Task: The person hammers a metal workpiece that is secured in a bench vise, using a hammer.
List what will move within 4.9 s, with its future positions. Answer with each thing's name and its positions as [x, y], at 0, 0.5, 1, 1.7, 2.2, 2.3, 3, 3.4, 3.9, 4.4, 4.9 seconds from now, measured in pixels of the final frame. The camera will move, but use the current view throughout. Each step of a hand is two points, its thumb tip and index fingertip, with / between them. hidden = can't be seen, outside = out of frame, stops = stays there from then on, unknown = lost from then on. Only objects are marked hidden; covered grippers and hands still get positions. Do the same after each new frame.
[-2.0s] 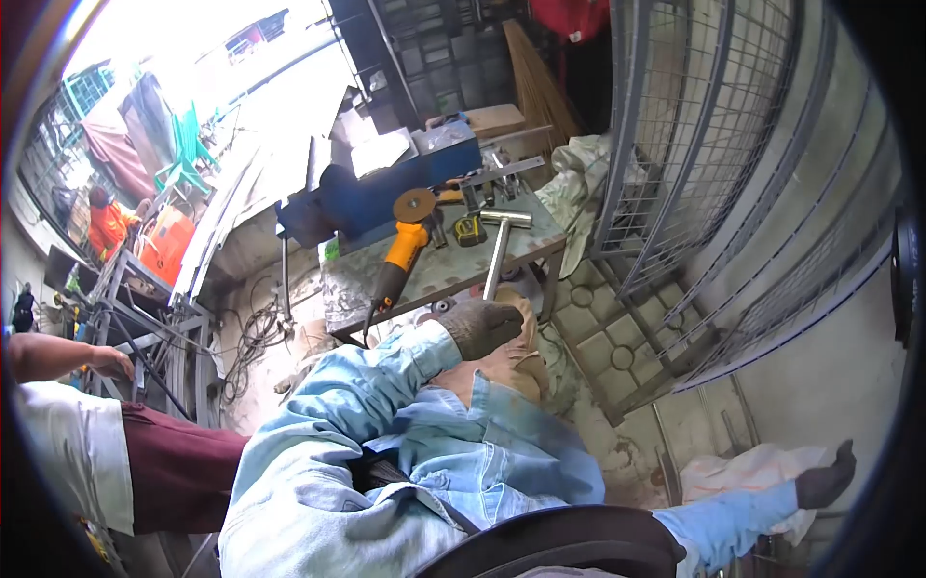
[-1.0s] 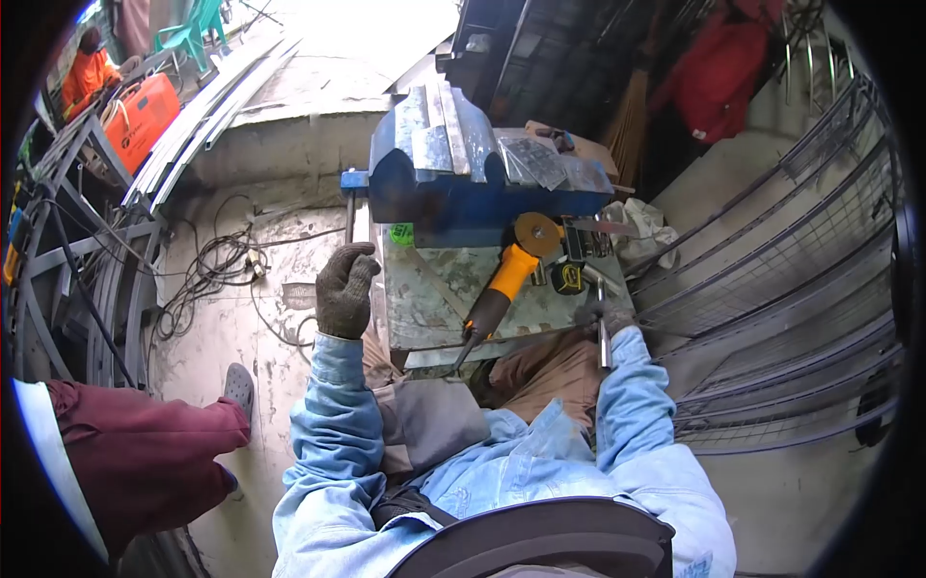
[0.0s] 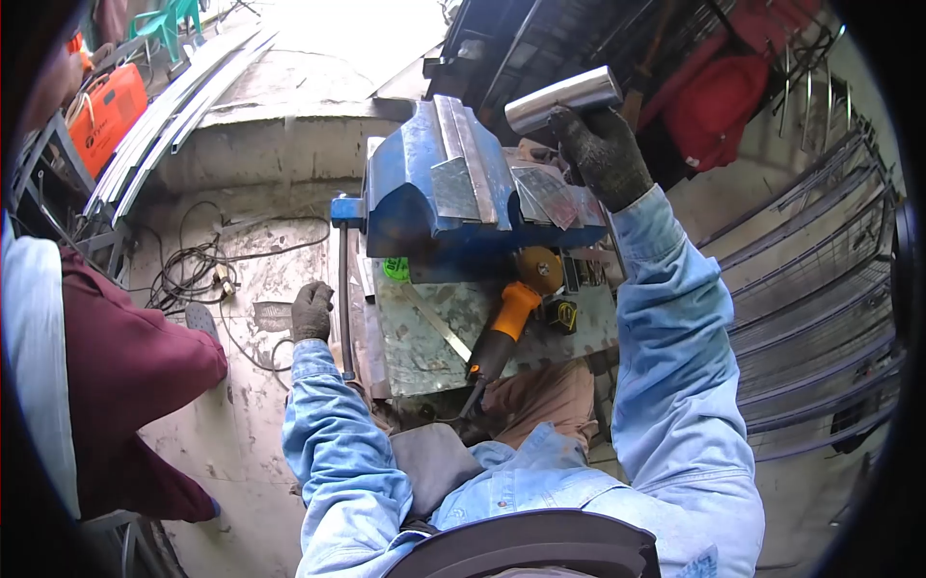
steel hammer: [564, 101] [495, 115] [493, 102] [502, 89] [509, 114] [497, 150] [502, 175] [519, 119] [505, 101] [484, 112] [497, 97]
left hand: [323, 284]/[325, 284] [328, 285]/[328, 285] [334, 285]/[335, 287] [340, 281]/[340, 285] stops
right hand: [553, 114]/[549, 125] [493, 124]/[493, 112] [487, 113]/[487, 107] [483, 114]/[489, 112] [497, 140]/[501, 132] [492, 171]/[496, 158] [503, 193]/[503, 184] [501, 165]/[499, 152] [491, 132]/[492, 122] [475, 130]/[480, 120] [483, 126]/[486, 124]

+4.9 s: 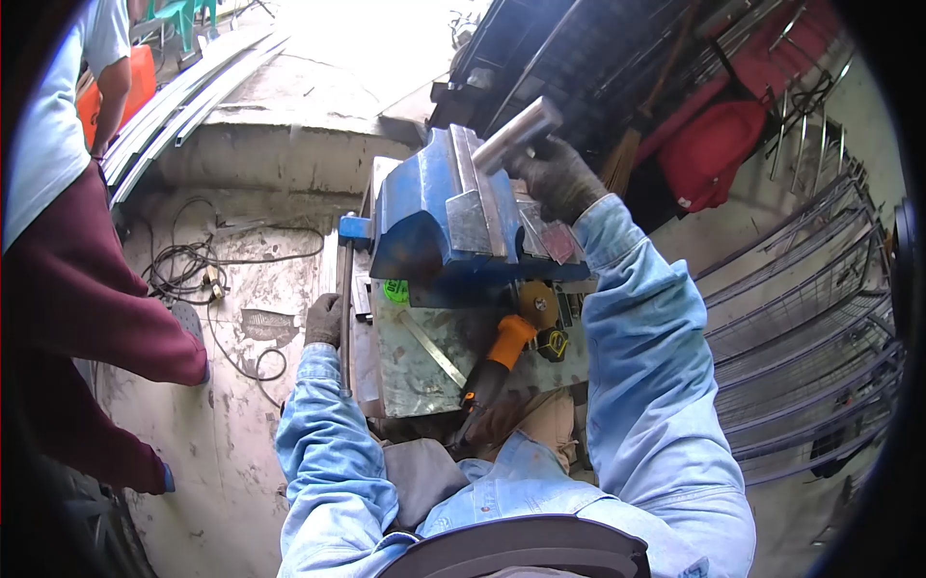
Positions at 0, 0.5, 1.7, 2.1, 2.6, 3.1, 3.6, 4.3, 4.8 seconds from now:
steel hammer: [517, 136] [531, 137] [521, 138] [511, 151] [507, 187] [529, 209] [600, 373] [617, 317] [497, 161]
vise handle rod: [347, 311] [347, 311] [347, 311] [347, 311] [347, 311] [347, 311] [347, 311] [335, 289] [341, 287]
left hand: [343, 299]/[342, 301] [344, 300]/[343, 301] [342, 298]/[341, 299] [340, 295]/[342, 297] [336, 297]/[337, 299] [309, 297]/[315, 301] [258, 309]/[259, 303] [356, 297]/[332, 289] [353, 300]/[340, 303]
right hand: [502, 163]/[502, 160] [520, 151]/[520, 154] [508, 152]/[508, 152] [502, 175]/[500, 167] [506, 213]/[502, 196] [540, 239]/[536, 225] [593, 379]/[589, 380] [614, 325]/[602, 325] [505, 165]/[503, 154]

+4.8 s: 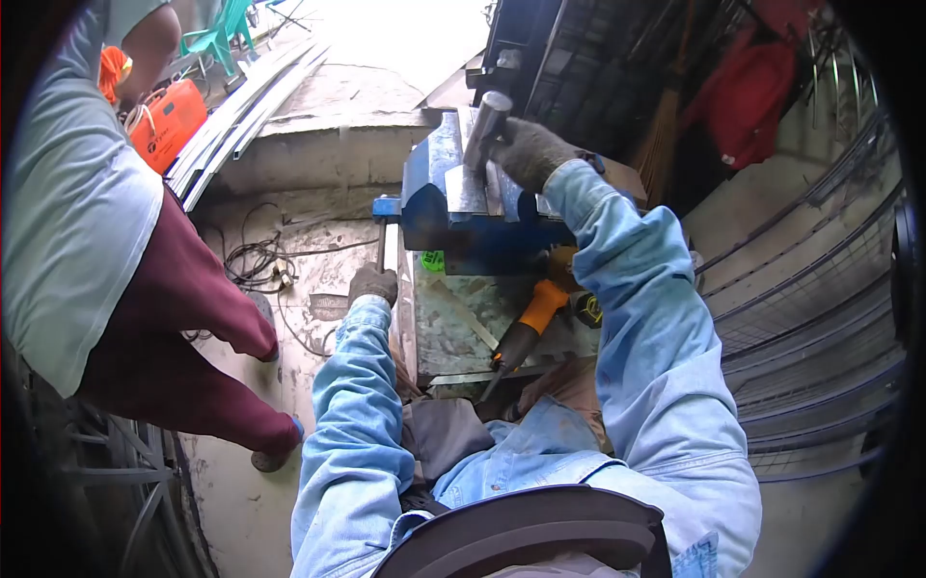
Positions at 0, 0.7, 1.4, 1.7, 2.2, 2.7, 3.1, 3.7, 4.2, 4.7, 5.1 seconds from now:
steel hammer: [486, 131] [487, 124] [645, 301] [662, 339] [622, 319] [622, 318] [647, 307] [495, 123] [497, 109] [489, 121] [609, 193]
vise handle rod: [380, 260] [381, 261] [379, 261] [380, 270] [382, 285] [382, 285] [383, 254] [379, 249] stops
left hand: [389, 270]/[380, 275] [390, 272]/[381, 275] [390, 267]/[374, 258] [438, 223]/[422, 195] [468, 186]/[472, 174] [374, 257]/[347, 245] [390, 261]/[375, 261] [386, 250]/[376, 253] stops
right hand: [491, 134]/[495, 125] [486, 139]/[492, 131] [640, 307]/[636, 309] [651, 352]/[656, 349] [624, 339]/[635, 313] [615, 350]/[633, 326] [640, 330]/[652, 307] [498, 144]/[505, 138] [496, 138]/[497, 129] [490, 142]/[492, 138] [605, 226]/[605, 219]

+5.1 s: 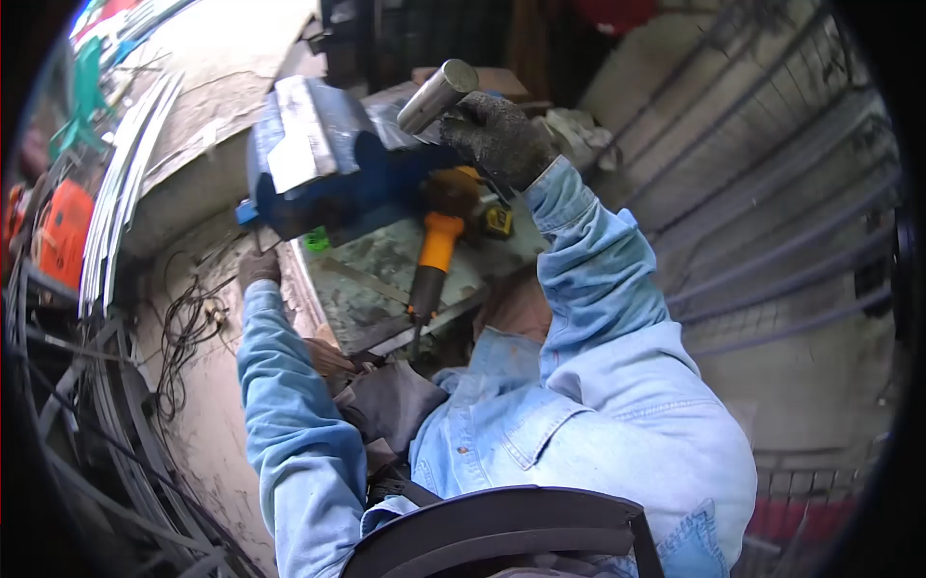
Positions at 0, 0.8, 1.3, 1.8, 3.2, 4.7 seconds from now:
steel hammer: [437, 97] [528, 225] stops
vise handle rod: [259, 249] [269, 280] [266, 268] [215, 162] [241, 239] [301, 246]
left hand: [269, 249]/[266, 257] [288, 314]/[281, 316] [275, 320]/[274, 315] [135, 153]/[137, 149] [220, 231]/[236, 225] [306, 191]/[300, 129]
right hand: [444, 134]/[446, 127] [538, 246]/[541, 228] [533, 240]/[539, 225] stops

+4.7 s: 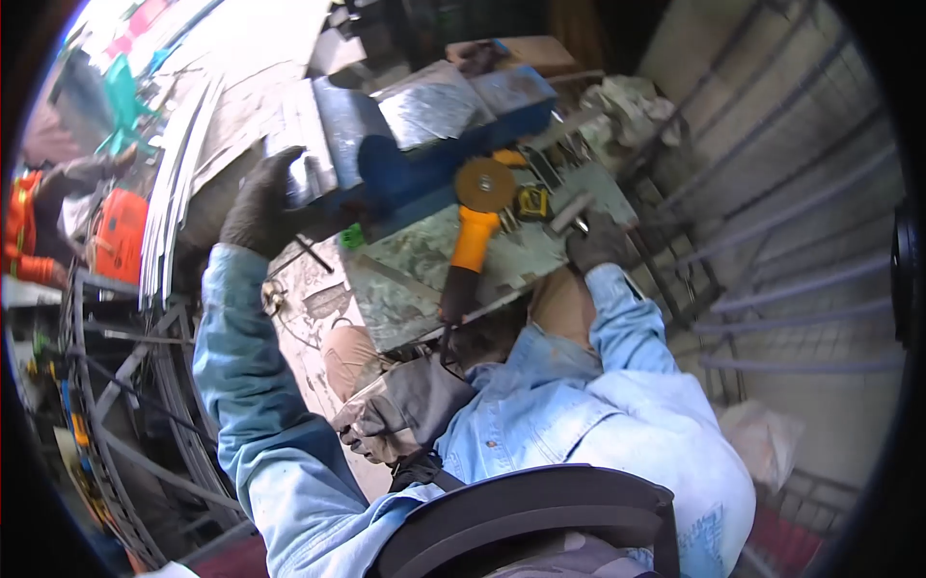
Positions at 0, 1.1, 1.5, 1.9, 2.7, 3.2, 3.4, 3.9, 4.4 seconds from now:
small sheet metal workpiece: [299, 176] [549, 286] [537, 297] [566, 294] [555, 292] [608, 280] [618, 292] [581, 311] [591, 306]
left hand: [312, 210]/[298, 148] [554, 374]/[558, 297] [551, 370]/[546, 299] [568, 350]/[533, 263] [537, 344]/[523, 270] [583, 307]/[606, 251] [600, 305]/[630, 256] [574, 175]/[569, 158] [550, 156]/[542, 149]
right hand: [579, 233]/[587, 217] [591, 263]/[521, 236] [570, 294]/[511, 258] [588, 325]/[551, 273] [599, 315]/[544, 244] [643, 259]/[593, 248] [644, 270]/[601, 259] [566, 318]/[555, 299] [587, 297]/[555, 293]

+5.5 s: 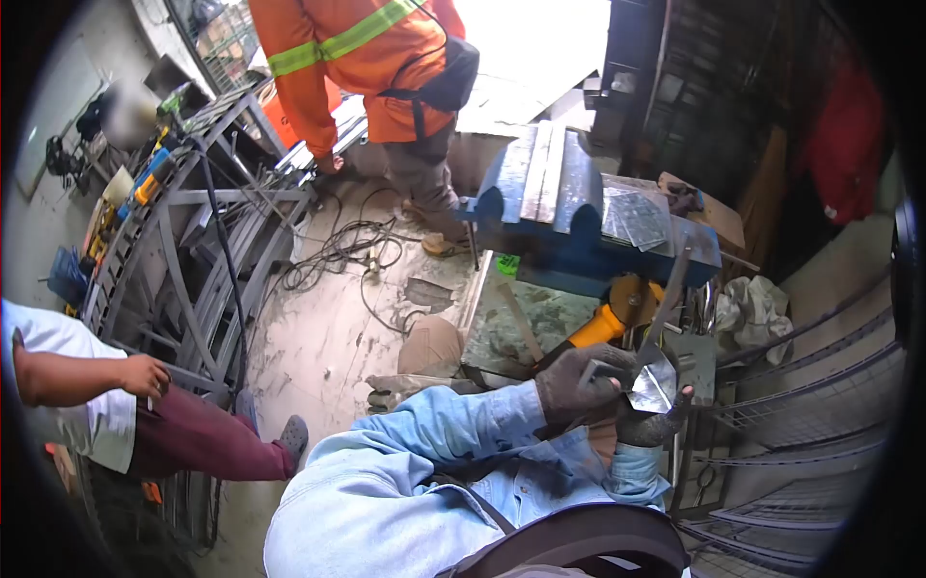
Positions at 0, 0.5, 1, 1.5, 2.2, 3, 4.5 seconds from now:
small sheet metal workpiece: [653, 387] [599, 355] [625, 358] [629, 363] [633, 367] [607, 392] [596, 460]
metal try square: [658, 325] [589, 266] [613, 258] [618, 255] [618, 257] [611, 287] [640, 406]
left hand: [617, 387]/[630, 366] [548, 338]/[551, 310] [571, 334]/[577, 306] [570, 335]/[576, 306] [572, 336]/[582, 307] [560, 364]/[564, 341] [587, 429]/[602, 421]
right hand: [701, 394]/[667, 349] [627, 340]/[614, 302] [616, 333]/[640, 300] [611, 343]/[649, 305] [610, 358]/[645, 320] [581, 370]/[613, 335] [646, 445]/[606, 422]

